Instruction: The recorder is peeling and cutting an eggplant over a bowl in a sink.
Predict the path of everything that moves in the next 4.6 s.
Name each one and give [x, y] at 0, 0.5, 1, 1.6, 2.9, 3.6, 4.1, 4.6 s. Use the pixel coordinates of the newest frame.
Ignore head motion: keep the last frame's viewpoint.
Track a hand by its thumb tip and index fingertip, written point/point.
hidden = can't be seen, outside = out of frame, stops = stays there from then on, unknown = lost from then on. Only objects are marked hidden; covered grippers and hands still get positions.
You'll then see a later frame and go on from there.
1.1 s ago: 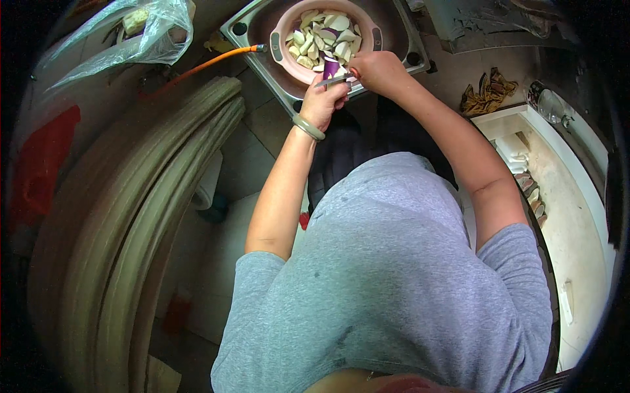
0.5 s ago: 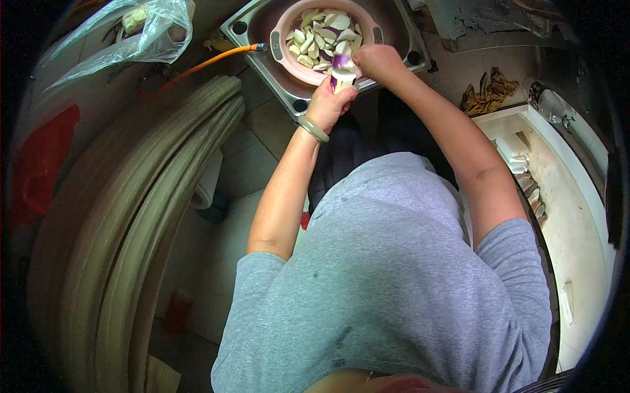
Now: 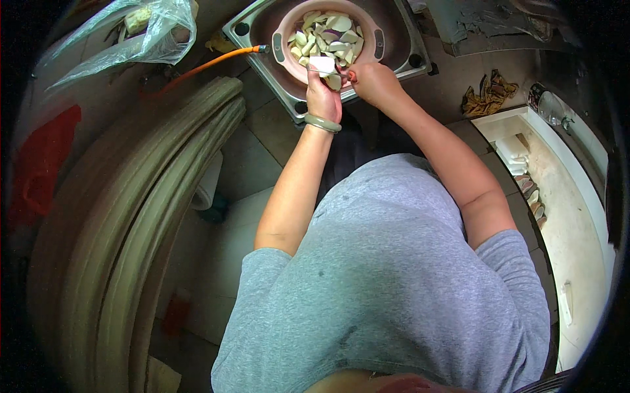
small knife with red handle: [345, 76] [337, 69] [342, 68] [352, 67] [343, 73] [312, 40] [367, 38] hidden
purple and white eggplant piece: [325, 71] [322, 69] [325, 67] [323, 68] [334, 81] hidden hidden hidden
left hand: [307, 66]/[327, 61] [310, 63]/[323, 56] [335, 60]/[338, 57] [313, 60]/[325, 55] [333, 72]/[339, 69] [307, 58]/[308, 52] [303, 82]/[302, 78] [343, 79]/[343, 72]
right hand: [352, 78]/[354, 78] [341, 72]/[345, 74] [345, 73]/[347, 73] [357, 70]/[357, 69] [351, 92]/[346, 93] [325, 60]/[324, 42] [371, 46]/[373, 29] [472, 24]/[468, 13]

